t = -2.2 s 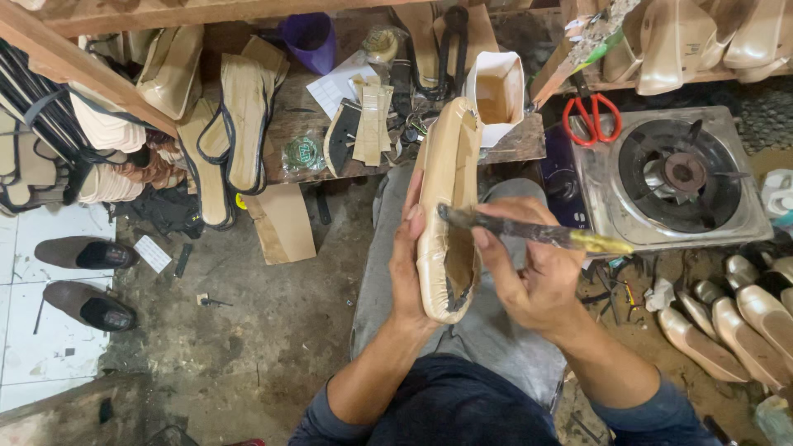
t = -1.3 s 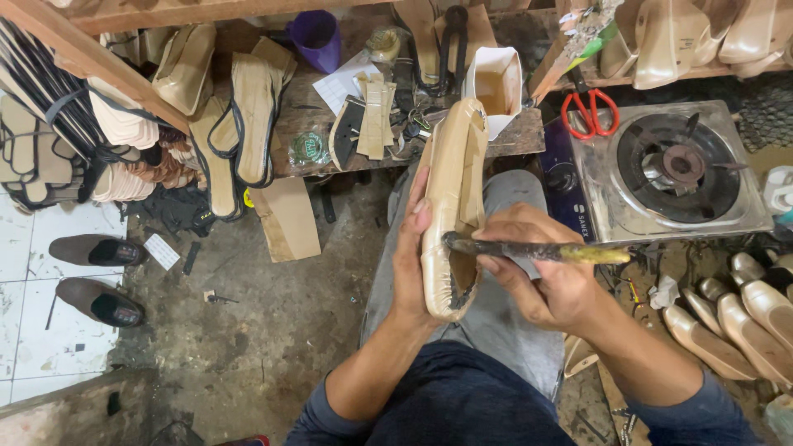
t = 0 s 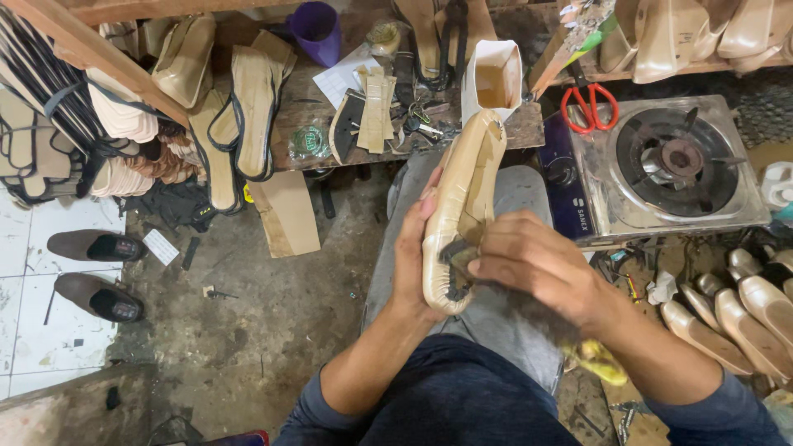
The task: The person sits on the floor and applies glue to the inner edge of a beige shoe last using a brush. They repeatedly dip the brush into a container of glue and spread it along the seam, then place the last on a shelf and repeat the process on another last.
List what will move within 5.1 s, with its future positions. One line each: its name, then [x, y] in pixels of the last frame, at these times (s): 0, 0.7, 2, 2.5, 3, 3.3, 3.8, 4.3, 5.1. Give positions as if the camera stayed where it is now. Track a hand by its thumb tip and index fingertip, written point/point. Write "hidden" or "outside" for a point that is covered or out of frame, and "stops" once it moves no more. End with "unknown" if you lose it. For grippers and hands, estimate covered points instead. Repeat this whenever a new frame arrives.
beige shoe on a last: [462, 211] [461, 211] [463, 210] [462, 210] [464, 213] [462, 212] [410, 231] [399, 208] [476, 203]
glue brush with yellow-tipped handle: [530, 310] [533, 321] [529, 293] [524, 312] [535, 178] [554, 161] [567, 40] [515, 52] [584, 267]
left hand: [429, 195]/[455, 156] [430, 193]/[457, 158] [434, 194]/[458, 153] [432, 193]/[455, 154] [435, 204]/[450, 164] [429, 208]/[446, 168] [371, 238]/[394, 195] [427, 249]/[363, 186] [501, 249]/[442, 203]
right hand: [496, 288]/[478, 257] [499, 298]/[479, 266] [500, 289]/[481, 248] [496, 289]/[477, 256] [501, 228]/[495, 211] [502, 197]/[501, 185] [531, 66]/[535, 65] [503, 87]/[521, 76] [512, 242]/[524, 219]

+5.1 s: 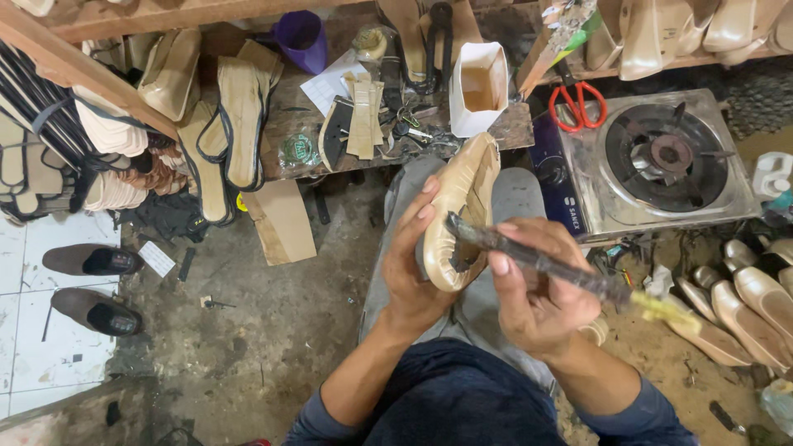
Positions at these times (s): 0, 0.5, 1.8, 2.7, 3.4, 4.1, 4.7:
beige shoe on a last: [461, 211] [469, 220] [467, 218] [472, 224] [470, 233] [469, 241] [470, 246]
glue brush with yellow-tipped handle: [567, 273] [598, 205] [591, 301] [585, 316] [576, 301] [578, 310] [569, 329]
left hand: [489, 255]/[426, 212] [502, 265]/[443, 220] [492, 261]/[442, 211] [498, 269]/[445, 204] [498, 285]/[450, 197] [498, 291]/[455, 195] [499, 299]/[459, 197]
right hand: [497, 249]/[507, 227] [521, 225]/[526, 207] [501, 266]/[510, 244] [500, 273]/[508, 248] [495, 263]/[503, 244] [510, 286]/[504, 247] [493, 285]/[498, 251]

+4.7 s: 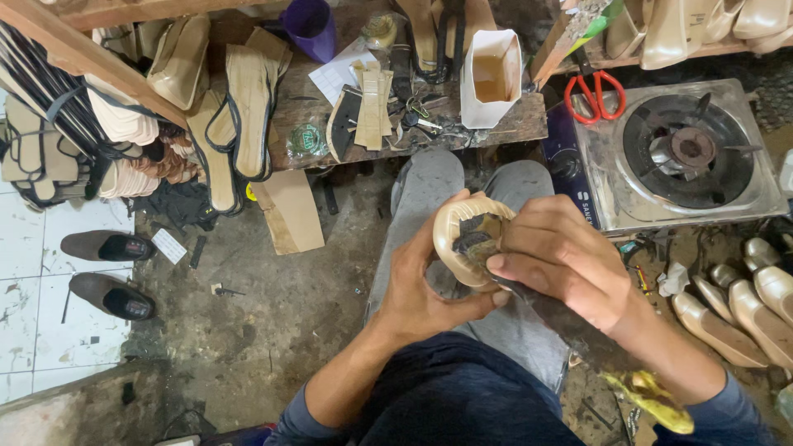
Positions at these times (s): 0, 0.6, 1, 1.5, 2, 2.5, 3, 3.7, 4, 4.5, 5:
beige shoe on a last: [476, 243] [483, 262] [483, 275] [458, 269] [448, 290] [443, 289] [407, 267] [439, 253] [456, 252] [457, 284] [457, 294]
glue brush with yellow-tipped handle: [575, 332] [574, 331] [561, 338] [682, 170] [524, 175] [497, 175] [566, 24] [564, 29] [577, 185] [588, 231] [582, 276]
left hand: [504, 297]/[465, 192] [497, 310]/[474, 201] [493, 312]/[482, 215] [414, 264]/[440, 202] [412, 272]/[458, 225] [413, 268]/[455, 231] [354, 207]/[421, 189] [391, 202]/[416, 176] [419, 214]/[431, 163] [425, 244]/[436, 183] [421, 257]/[438, 191]
right hand: [497, 284]/[503, 250] [499, 288]/[500, 245] [509, 297]/[496, 252] [629, 169]/[633, 135] [528, 216]/[461, 204] [497, 218]/[445, 178] [524, 47]/[524, 34] [530, 68]/[539, 66] [503, 181]/[512, 151] [515, 203]/[522, 179] [502, 241]/[504, 206]

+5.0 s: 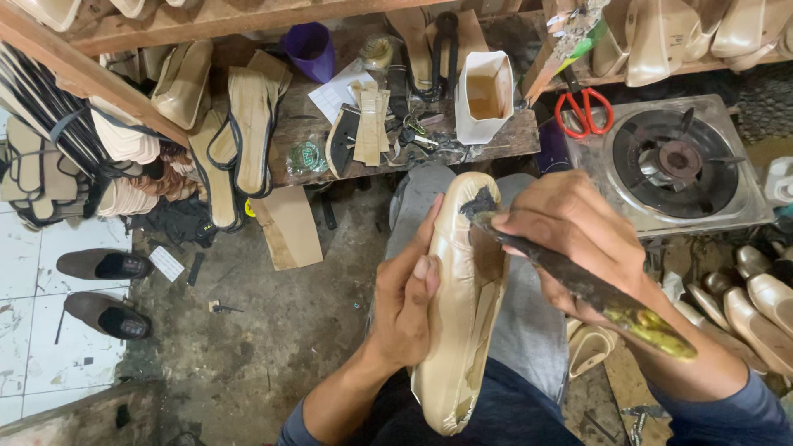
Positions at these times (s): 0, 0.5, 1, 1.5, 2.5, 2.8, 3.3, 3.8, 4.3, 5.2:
beige shoe on a last: [460, 304] [456, 306] [454, 306] [450, 311] [445, 309] [442, 309] [445, 301] [443, 297] [423, 282] [439, 232]
glue brush with yellow-tipped handle: [580, 282] [565, 308] [554, 320] [546, 301] [530, 330] [523, 344] [554, 160] [552, 139] [523, 66] [538, 182]
left hand: [424, 267]/[439, 204] [417, 258]/[437, 198] [413, 253]/[436, 198] [410, 244]/[439, 194] [414, 228]/[444, 204] [418, 228]/[441, 198] [430, 243]/[450, 196] [427, 238]/[446, 198] [382, 238]/[418, 209] [406, 227]/[426, 188]
right hand: [502, 250]/[503, 217] [506, 270]/[494, 225] [500, 270]/[487, 235] [488, 272]/[481, 241] [494, 298]/[475, 271] [489, 299]/[472, 274] [513, 216]/[509, 203] [503, 189]/[499, 174] [507, 91]/[513, 82] [479, 200]/[482, 177]

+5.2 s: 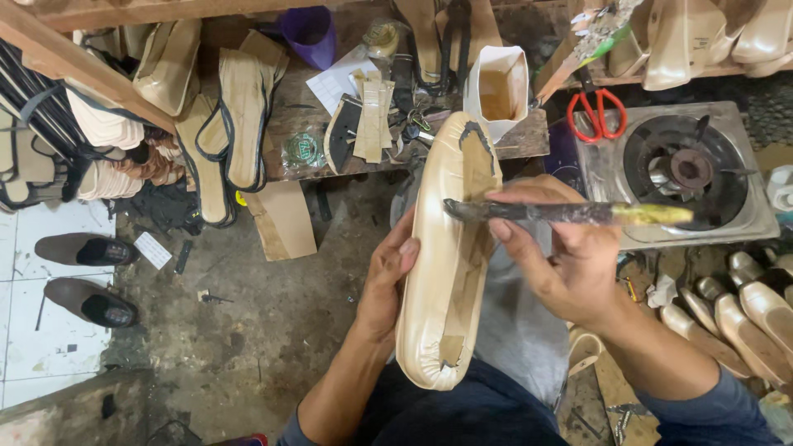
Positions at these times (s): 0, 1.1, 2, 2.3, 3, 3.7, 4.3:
beige shoe on a last: [449, 250] [456, 270] [453, 261] [451, 258] [446, 247] [446, 248] [441, 275]
glue brush with yellow-tipped handle: [566, 213] [583, 288] [575, 327] [577, 341] [562, 425] [565, 360] [555, 198]
left hand: [416, 247]/[435, 199] [422, 278]/[429, 212] [416, 271]/[421, 206] [416, 264]/[419, 206] [407, 250]/[413, 195] [404, 259]/[417, 198] [395, 271]/[434, 228]
right hand: [499, 225]/[504, 203] [515, 270]/[513, 250] [508, 296]/[507, 276] [512, 304]/[510, 283] [510, 379]/[487, 333] [497, 358]/[484, 343] [503, 215]/[500, 197]

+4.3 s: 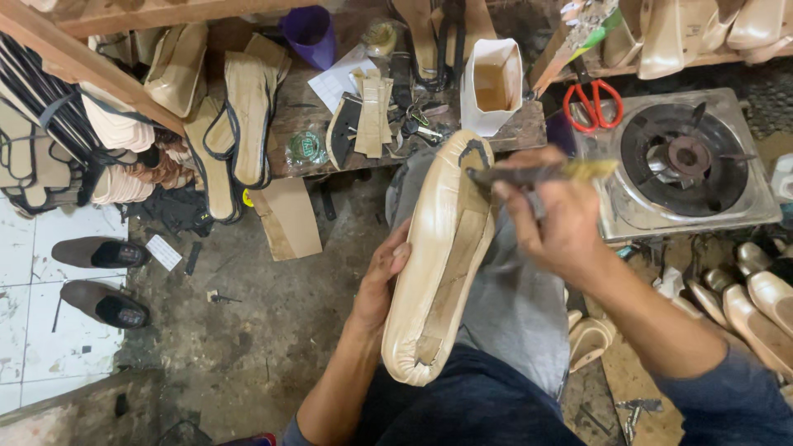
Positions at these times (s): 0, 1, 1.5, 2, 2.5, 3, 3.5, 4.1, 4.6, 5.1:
beige shoe on a last: [439, 258] [403, 222] [450, 198] [479, 202] [473, 201] [470, 206] [475, 209] [488, 226] [499, 241] [499, 251]
glue brush with yellow-tipped handle: [543, 173] [507, 56] [632, 143] [621, 256] [622, 266] [623, 365] [623, 325] [627, 373] [622, 390] [629, 393]
left hand: [392, 253]/[432, 214] [380, 264]/[349, 220] [441, 253]/[412, 219] [463, 268]/[443, 242] [459, 266]/[443, 243] [462, 269]/[440, 239] [462, 268]/[445, 239] [472, 281]/[455, 236] [481, 290]/[459, 231] [477, 294]/[464, 231]
right hand: [494, 193]/[491, 175] [503, 88]/[517, 78] [546, 182]/[550, 173] [534, 260]/[537, 239] [523, 281]/[524, 255] [523, 326]/[522, 300] [519, 312]/[527, 285] [526, 308]/[522, 290] [523, 346]/[512, 305] [522, 339]/[511, 299]

